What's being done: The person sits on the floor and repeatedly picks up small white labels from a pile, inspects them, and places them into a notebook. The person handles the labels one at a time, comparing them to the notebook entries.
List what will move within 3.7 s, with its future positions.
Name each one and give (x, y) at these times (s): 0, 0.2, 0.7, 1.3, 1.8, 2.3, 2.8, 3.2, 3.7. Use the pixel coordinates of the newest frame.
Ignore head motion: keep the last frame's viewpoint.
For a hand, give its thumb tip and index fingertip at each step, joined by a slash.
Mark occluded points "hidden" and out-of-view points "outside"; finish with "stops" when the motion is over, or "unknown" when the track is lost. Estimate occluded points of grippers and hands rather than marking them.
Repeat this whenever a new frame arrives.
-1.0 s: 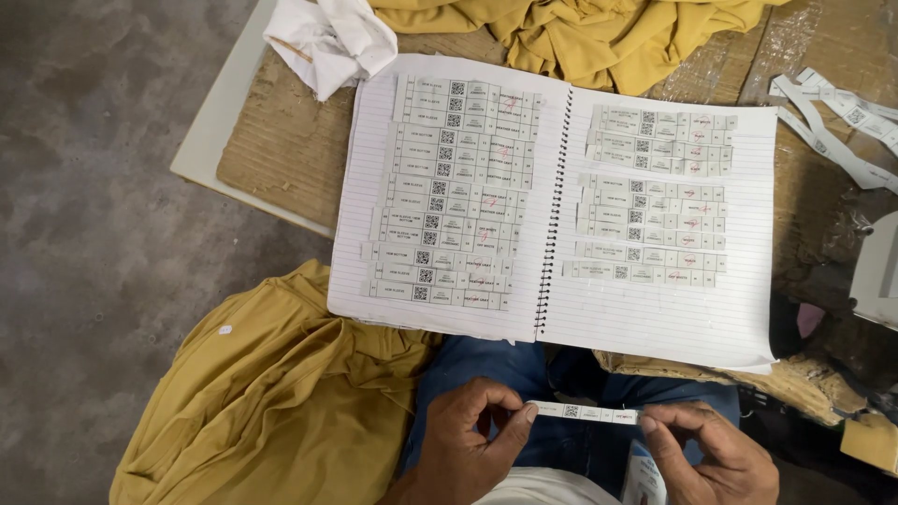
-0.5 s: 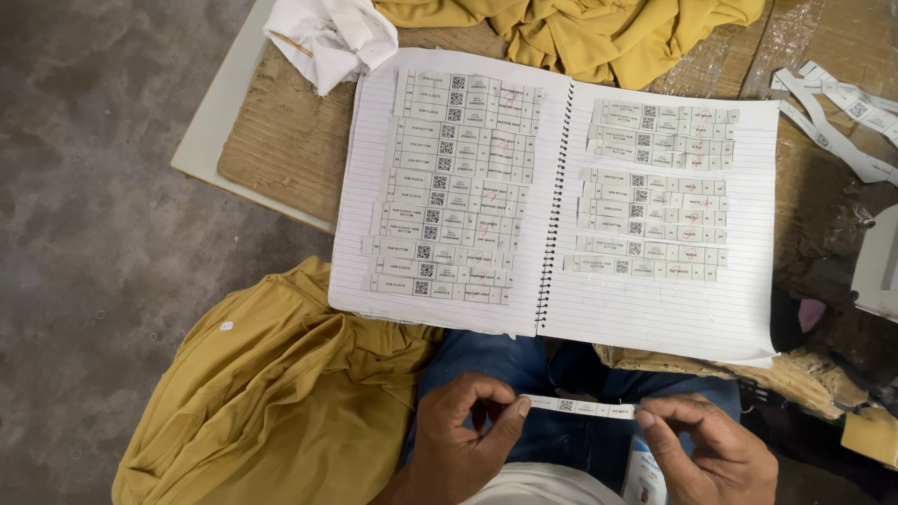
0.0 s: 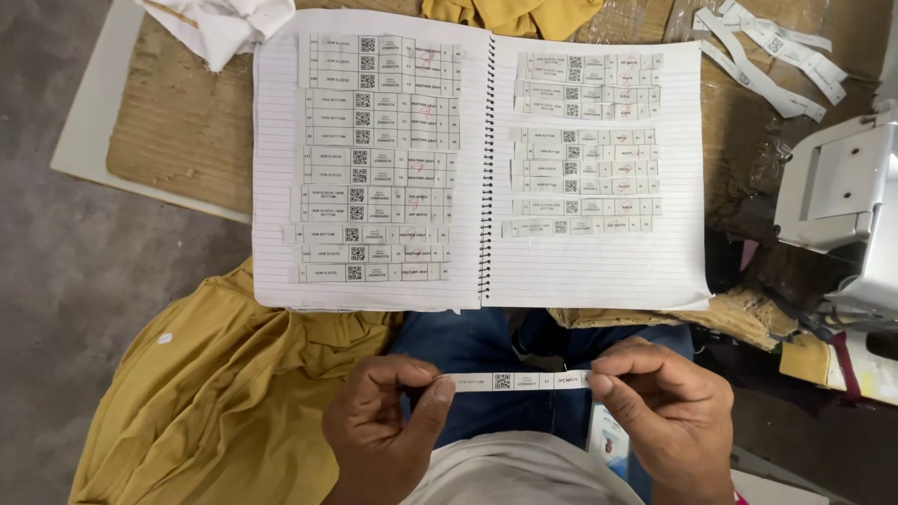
white label strip with QR code: (516, 380) (519, 383) (524, 382) (568, 345) (585, 241) (576, 240) (584, 241) stops
left hand: (444, 382)/(422, 378) (448, 385)/(426, 382) (453, 383)/(430, 383) (501, 341)/(484, 352) (514, 221)/(521, 253) (515, 224)/(520, 241) (514, 233)/(515, 251) (537, 306)/(569, 256) (541, 275)/(573, 250)
right hand: (594, 381)/(598, 370) (597, 384)/(600, 373) (600, 384)/(603, 374) (648, 351)/(654, 349) (655, 256)/(661, 255) (636, 246)/(644, 241) (686, 253)/(687, 253) (698, 307)/(723, 283) (695, 332)/(737, 298)

